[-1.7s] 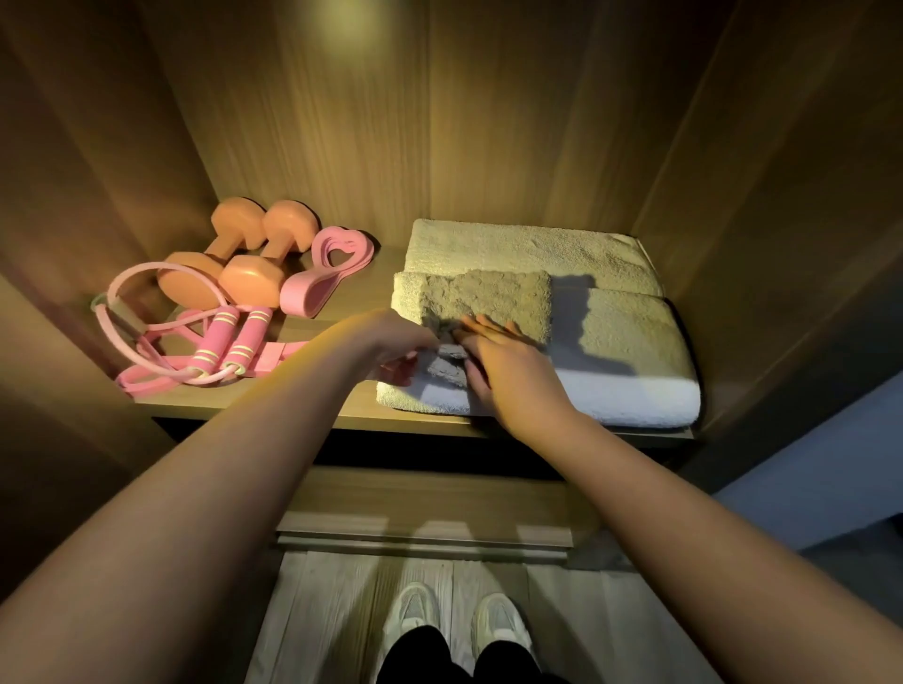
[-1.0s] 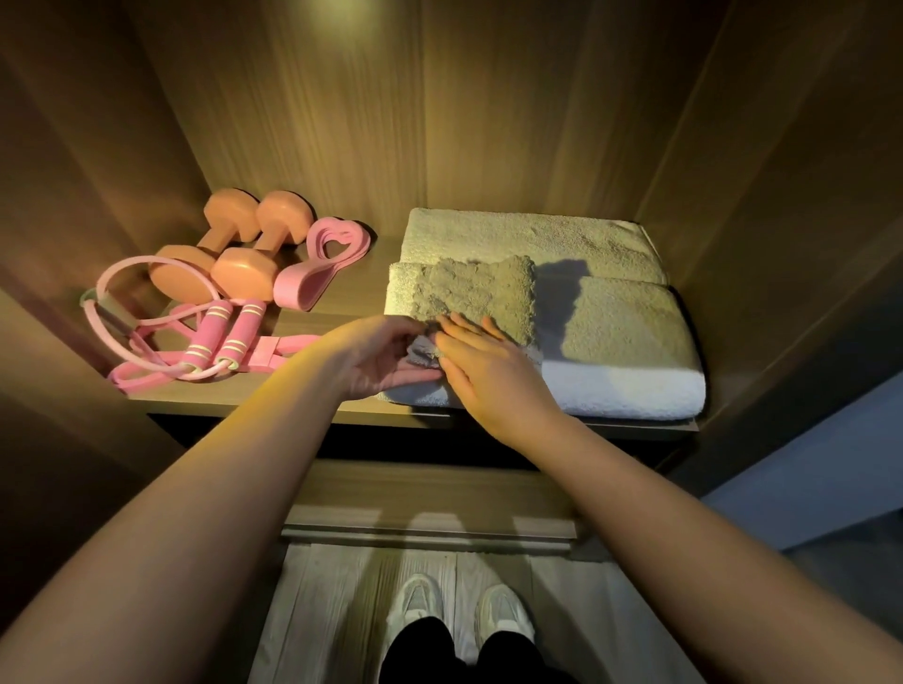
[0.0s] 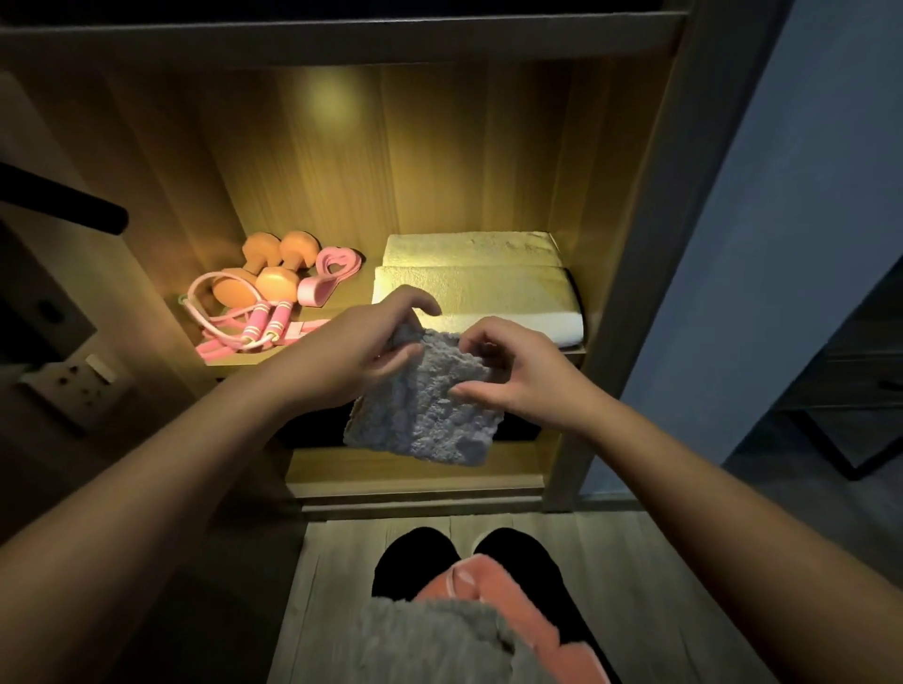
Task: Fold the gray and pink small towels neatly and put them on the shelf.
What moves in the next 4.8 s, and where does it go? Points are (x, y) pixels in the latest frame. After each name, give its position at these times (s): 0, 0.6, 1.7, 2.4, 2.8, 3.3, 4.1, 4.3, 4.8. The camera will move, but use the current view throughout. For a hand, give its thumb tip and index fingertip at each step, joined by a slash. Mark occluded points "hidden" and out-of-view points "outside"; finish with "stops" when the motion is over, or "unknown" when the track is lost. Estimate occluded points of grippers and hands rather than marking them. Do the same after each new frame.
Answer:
small gray textured towel: (426, 401) (439, 454) (453, 423) (442, 425) (426, 435) (401, 395) (423, 397) (425, 408) (442, 422)
left hand: (422, 350)/(440, 312) (411, 393)/(423, 364) (398, 371)/(416, 369) (371, 384)/(381, 359) (367, 370)/(374, 365) (358, 332)/(377, 350) (350, 356)/(376, 369) (357, 365)/(379, 381) (389, 373)/(389, 397)
right hand: (449, 390)/(459, 359) (484, 416)/(491, 405) (508, 416)/(514, 383) (500, 422)/(513, 397) (486, 440)/(476, 422) (469, 457)/(483, 388) (486, 401)/(487, 392) (464, 409)/(469, 396) (484, 395)/(472, 416)

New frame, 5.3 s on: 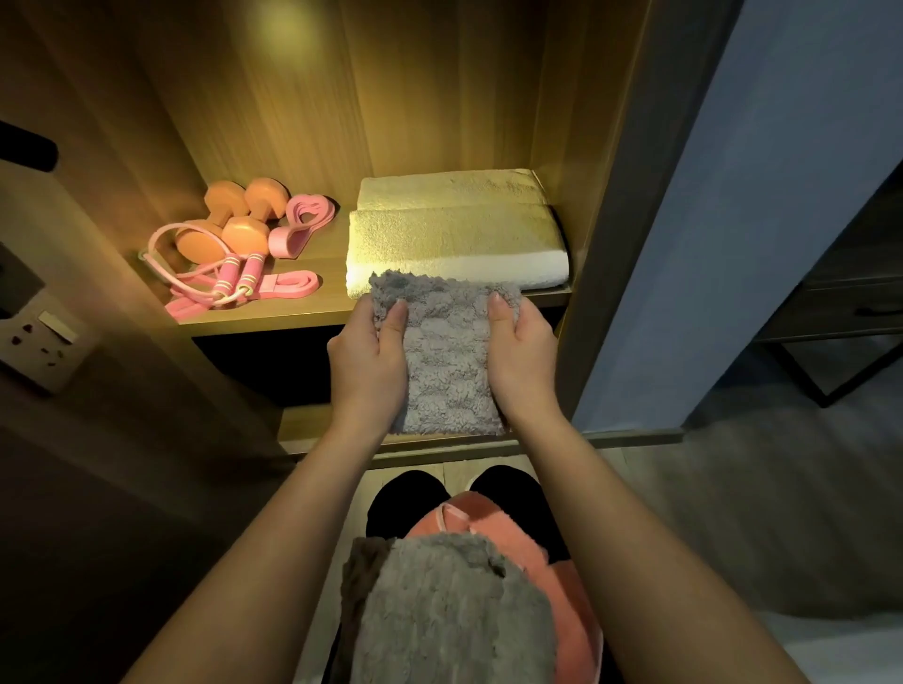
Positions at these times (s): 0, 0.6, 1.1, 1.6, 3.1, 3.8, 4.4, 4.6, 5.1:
small gray textured towel: (446, 353) (428, 256) (400, 174) (398, 183) stops
small gray textured towel: (449, 611) (449, 611) (449, 611) (449, 611) (449, 611) (458, 636) (448, 622) (436, 546) (396, 424)
left hand: (401, 300)/(396, 332) (396, 251)/(399, 259) (368, 182)/(373, 178) (362, 179)/(358, 181) (415, 497)/(402, 453) (414, 551)/(412, 558) (394, 548)/(386, 558) (362, 475)/(357, 484) (284, 315)/(294, 319)
right hand: (495, 293)/(488, 328) (447, 239)/(446, 240) (420, 179)/(424, 170) (420, 176)/(433, 161) (455, 506)/(462, 444) (476, 531)/(459, 540) (487, 501)/(467, 507) (514, 448)/(501, 449) (557, 389)/(535, 388)

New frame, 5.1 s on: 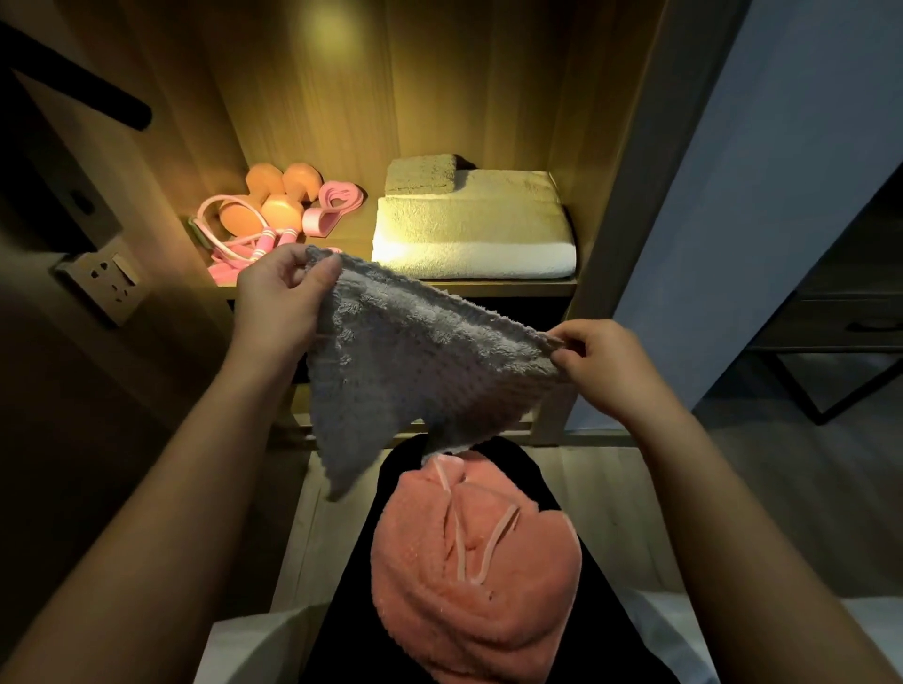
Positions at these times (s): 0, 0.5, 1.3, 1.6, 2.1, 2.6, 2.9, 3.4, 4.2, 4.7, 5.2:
small gray textured towel: (416, 360) (463, 299) (463, 243) (466, 246) (458, 249) (458, 251) (468, 249) (462, 250) (466, 261) (464, 267) (465, 244)
left hand: (332, 256)/(339, 262) (362, 236)/(369, 242) (404, 225)/(403, 206) (435, 232)/(412, 205) (426, 223)/(411, 201) (424, 225)/(410, 201) (439, 219)/(423, 185) (412, 236)/(399, 216) (413, 318)/(402, 322) (399, 333)/(396, 337) (375, 308)/(392, 286)
right hand: (556, 347)/(537, 346) (581, 261)/(562, 254) (523, 216)/(516, 221) (493, 230)/(505, 205) (493, 230)/(506, 207) (472, 226)/(481, 205) (508, 227)/(532, 210) (511, 226)/(534, 208) (519, 315)/(532, 321) (535, 340)/(536, 349) (566, 306)/(547, 287)

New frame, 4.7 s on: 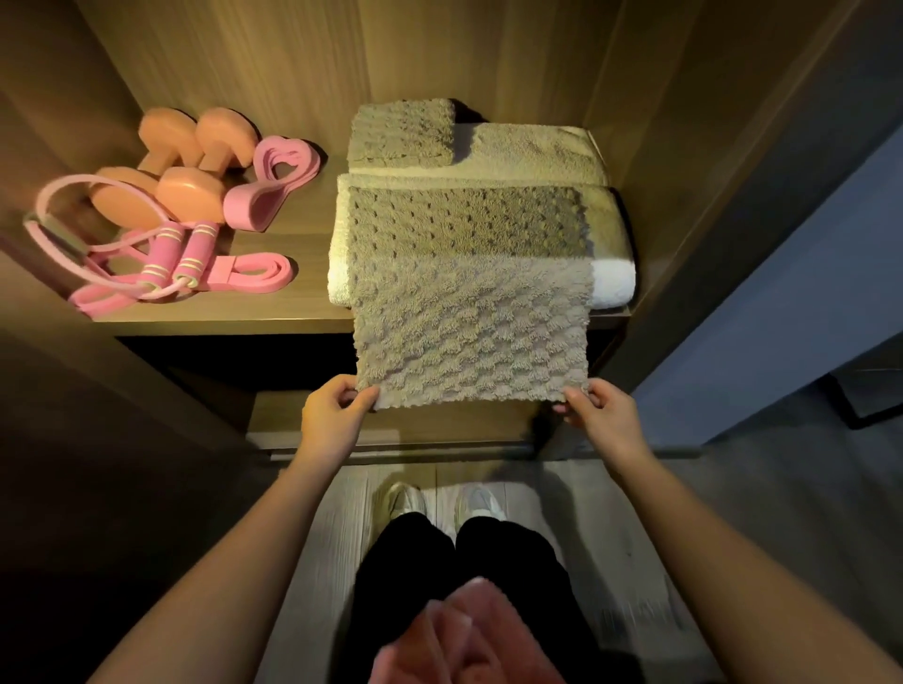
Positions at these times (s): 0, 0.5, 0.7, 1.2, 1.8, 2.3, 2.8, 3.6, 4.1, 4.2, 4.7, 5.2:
small gray textured towel: (470, 293) (479, 295) (476, 272) (470, 245) (469, 245) (469, 232) (485, 237) (479, 229) (462, 231) (461, 234) (469, 235) (468, 229)
left hand: (375, 390)/(371, 398) (332, 390)/(359, 359) (351, 344)/(358, 332) (356, 194)/(349, 207) (371, 203)/(359, 201) (350, 177)/(349, 170) (279, 104)/(294, 139) (368, 164)/(361, 178) (525, 210)/(518, 159) (531, 213)/(518, 175) (429, 206)/(403, 166) (426, 207)/(401, 167)
right hand: (566, 392)/(568, 407) (633, 383)/(607, 358) (619, 333)/(612, 319) (579, 189)/(582, 198) (559, 192)/(567, 194) (586, 178)/(591, 175) (681, 133)/(671, 160) (577, 173)/(581, 188) (576, 179)/(573, 210) (574, 185)/(579, 201) (571, 184)/(578, 196) (438, 192)/(444, 141)

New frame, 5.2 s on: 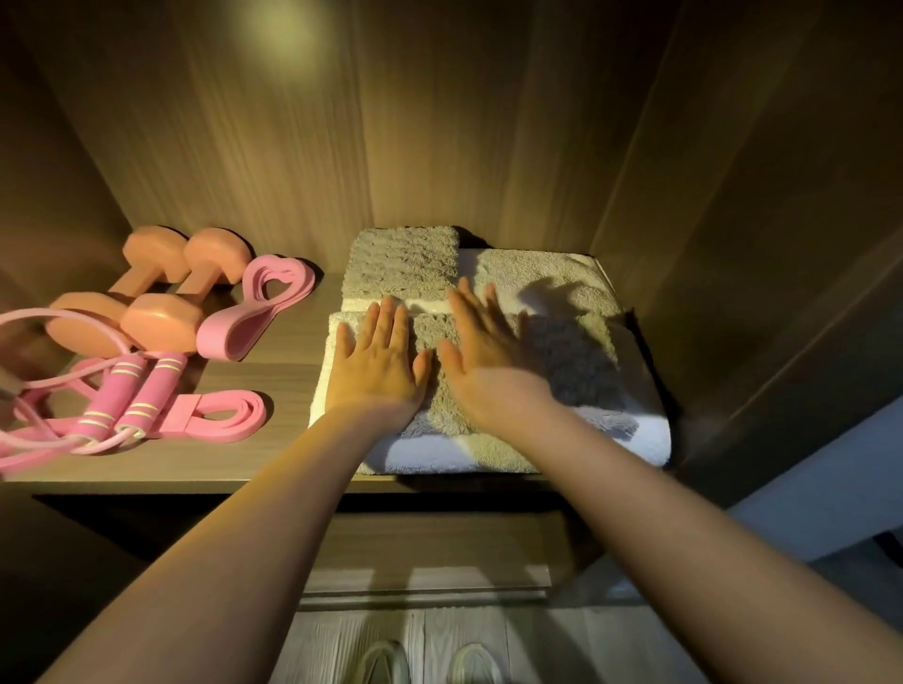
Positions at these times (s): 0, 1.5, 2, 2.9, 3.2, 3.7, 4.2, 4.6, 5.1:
small gray textured towel: (473, 372) (493, 375) (498, 372) (488, 371) (488, 371) (462, 363) (421, 353) (411, 358) (414, 361)
left hand: (426, 346)/(400, 299) (456, 372)/(432, 317) (474, 359)/(444, 298) (506, 377)/(478, 323) (507, 377)/(479, 323) (505, 295)/(525, 320) (395, 317)/(408, 328) (360, 337)/(361, 320) (390, 347)/(360, 366)
right hand: (440, 336)/(448, 280) (539, 370)/(551, 327) (628, 393)/(641, 369) (603, 381)/(583, 387) (597, 362)/(571, 358) (499, 375)/(502, 361) (465, 404)/(455, 315) (468, 410)/(448, 340) (464, 415)/(452, 351)

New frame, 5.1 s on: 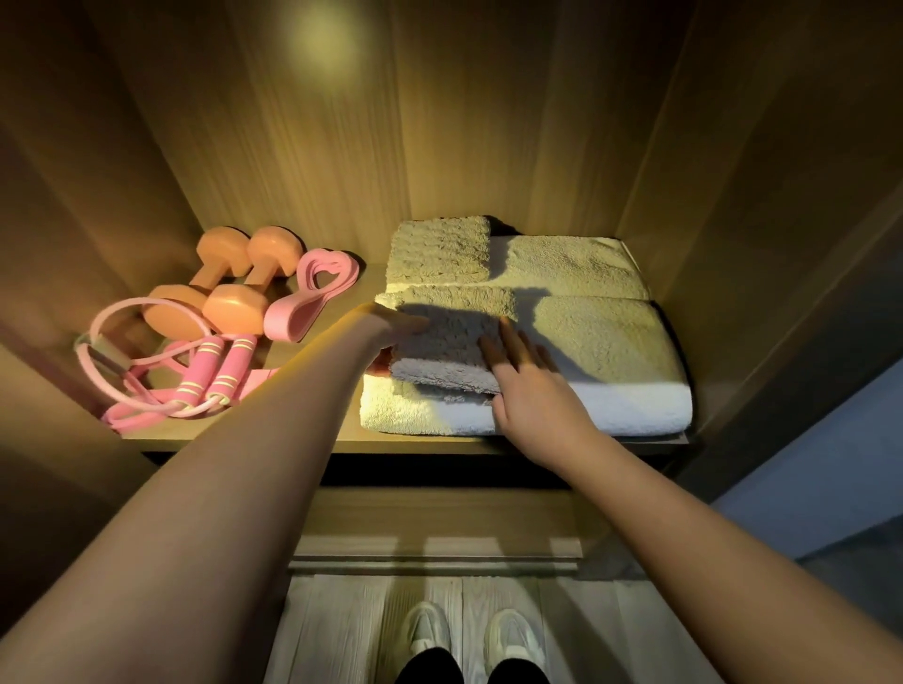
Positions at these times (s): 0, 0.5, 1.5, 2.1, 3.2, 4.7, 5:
small gray textured towel: (450, 338) (456, 336) (468, 493) outside outside outside outside
left hand: (428, 326)/(402, 344) (416, 310)/(415, 324) (439, 445)/(435, 412) outside outside outside outside
right hand: (495, 385)/(484, 328) (506, 384)/(485, 322) (601, 509)/(588, 452) outside outside outside outside

